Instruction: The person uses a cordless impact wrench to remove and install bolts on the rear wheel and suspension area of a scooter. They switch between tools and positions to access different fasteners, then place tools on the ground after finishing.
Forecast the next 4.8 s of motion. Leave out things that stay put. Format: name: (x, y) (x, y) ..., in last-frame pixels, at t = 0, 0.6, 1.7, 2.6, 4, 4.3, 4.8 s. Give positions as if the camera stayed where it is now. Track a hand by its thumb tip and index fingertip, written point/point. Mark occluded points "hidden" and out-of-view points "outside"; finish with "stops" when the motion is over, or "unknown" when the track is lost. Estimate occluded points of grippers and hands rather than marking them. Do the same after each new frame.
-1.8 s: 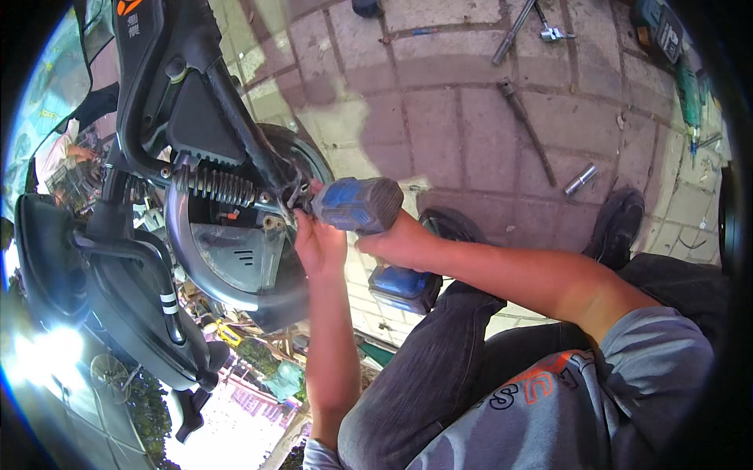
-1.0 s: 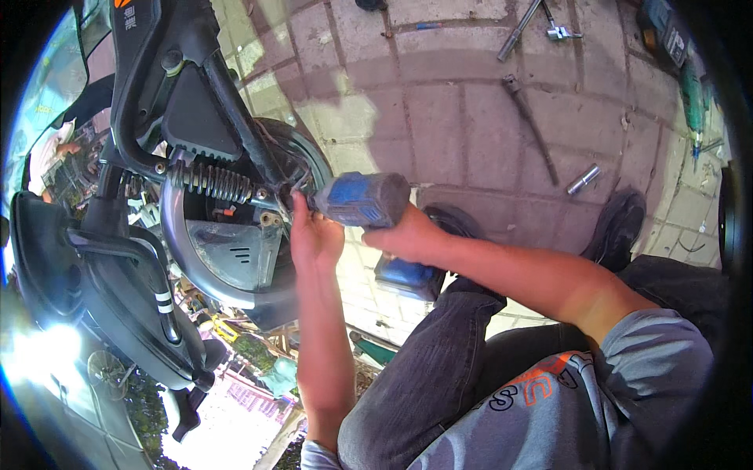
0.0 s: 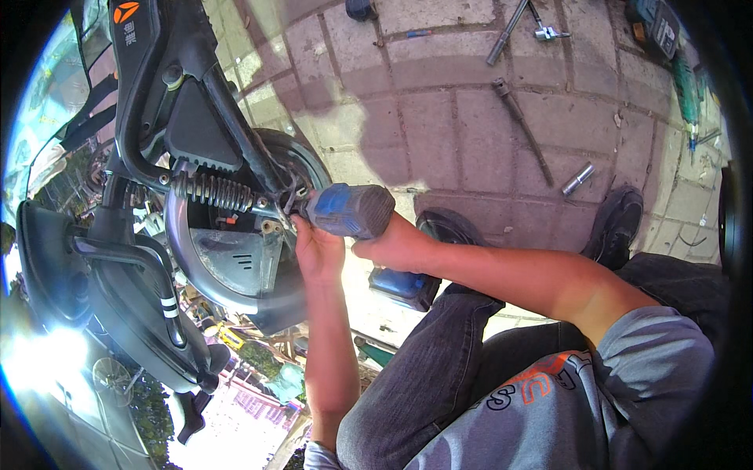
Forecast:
blue cordless impact wrench: (365, 224) (372, 224) (369, 221) (354, 206) (367, 245) (369, 222) (361, 215)
left hand: (292, 217)/(309, 192) (296, 217)/(312, 197) (293, 209)/(308, 192) (313, 218)/(322, 203) (299, 212)/(322, 202) (296, 205)/(310, 193) (288, 203)/(309, 189)
right hand: (359, 249)/(356, 231) (370, 242)/(367, 224) (366, 245)/(361, 224) (365, 252)/(354, 240) (346, 271)/(351, 263) (372, 248)/(362, 219) (370, 236)/(360, 209)

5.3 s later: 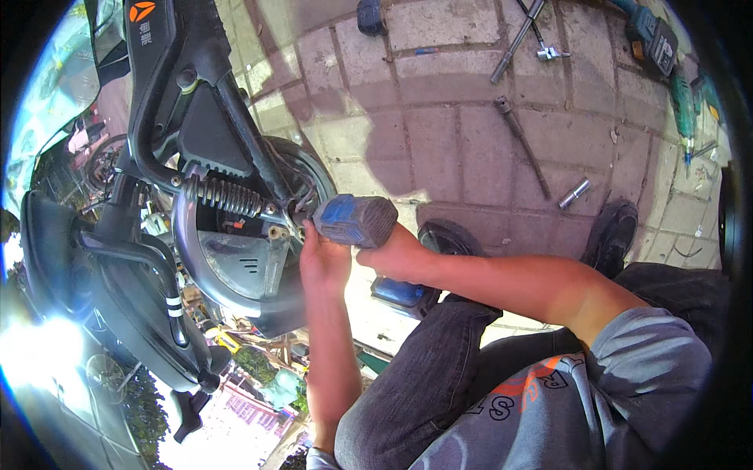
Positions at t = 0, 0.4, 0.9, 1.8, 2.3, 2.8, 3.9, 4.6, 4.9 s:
blue cordless impact wrench: (368, 234) (368, 235) (363, 222) (393, 240) (404, 348) (416, 360) (381, 371) (396, 354) (397, 350)
left hand: (304, 221)/(325, 202) (302, 223)/(319, 201) (299, 224)/(313, 203) (377, 292)/(368, 274) (401, 385)/(408, 374) (390, 373)/(388, 359) (363, 372)/(368, 358) (370, 364)/(371, 349) (372, 365)/(377, 351)
right hand: (356, 252)/(357, 235) (358, 257)/(360, 247) (380, 243)/(375, 222) (409, 250)/(409, 237) (417, 356)/(396, 341) (434, 350)/(414, 344) (314, 166)/(308, 155) (369, 156)/(353, 127) (556, 113)/(567, 83)

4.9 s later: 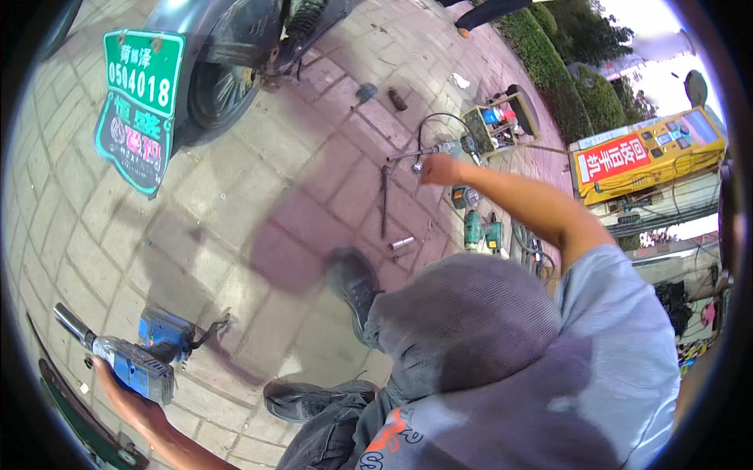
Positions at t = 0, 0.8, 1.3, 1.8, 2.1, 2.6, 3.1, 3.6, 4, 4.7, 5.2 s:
blue cordless impact wrench: (144, 358) (137, 366) (138, 370) (132, 389) (136, 378) (146, 352) (156, 341) (146, 353) outside hidden outside
teal cordless impact wrench with long socket: (454, 159) (454, 159) (456, 171) (456, 166) (456, 166) (461, 175) (487, 175) (533, 177) (557, 208) hidden outside
left hand: (96, 362)/(106, 345) (106, 399)/(96, 379) (98, 352)/(109, 353) (108, 381)/(109, 389) (103, 366)/(109, 374) (104, 331)/(104, 334) (145, 320)/(119, 334) (179, 360)/(161, 371) outside unknown
right hand: (419, 183)/(427, 178) (380, 195)/(388, 195) (445, 171)/(454, 162) (419, 217)/(411, 211) (409, 249)/(404, 242) (456, 178)/(463, 171) (454, 201)/(458, 200) (534, 190)/(535, 184) (569, 231)/(566, 198) unknown

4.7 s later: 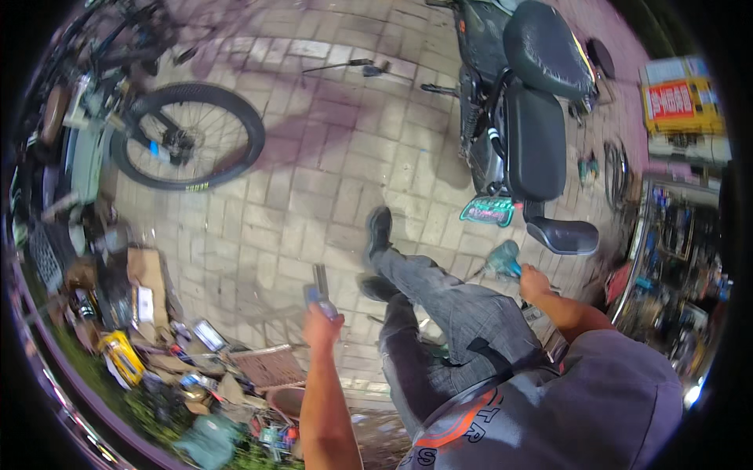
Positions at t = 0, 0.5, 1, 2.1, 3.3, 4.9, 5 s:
blue cordless impact wrench: (320, 303) (336, 133) (319, 117) (337, 114) stops
teal cordless impact wrench with long socket: (513, 268) (436, 151) (385, 155) (356, 158) (395, 159) stops
left hand: (341, 318)/(317, 307) (336, 125)/(328, 122) (311, 98)/(306, 97) (339, 148)/(333, 149) (402, 158)/(408, 165) stops
right hand: (524, 285)/(525, 273) (431, 174)/(443, 167) (383, 172)/(392, 160) (352, 167)/(361, 154) (454, 153)/(450, 152) stops

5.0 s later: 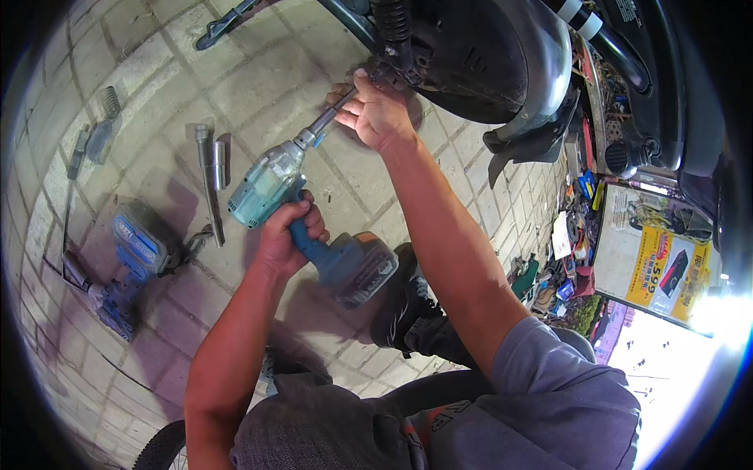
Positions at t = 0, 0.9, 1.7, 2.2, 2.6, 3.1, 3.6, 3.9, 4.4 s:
teal cordless impact wrench with long socket: (300, 229) (268, 299) (237, 332) (231, 337) (223, 331) (226, 326) (247, 217) (259, 189) (254, 183)
left hand: (305, 203)/(310, 198) (258, 274)/(273, 256) (227, 320)/(238, 299) (220, 324)/(230, 304) (215, 318)/(227, 299) (214, 315)/(227, 295) (241, 196)/(259, 181) (256, 166)/(274, 154) (251, 157)/(271, 147)
right hand: (359, 71)/(352, 76) (299, 141)/(294, 154) (286, 110)/(303, 114) (304, 42)/(305, 42) (369, 17)/(360, 23) (357, 32)/(348, 36) (345, 41)/(342, 34) (345, 37)/(346, 31) (345, 36)/(348, 30)

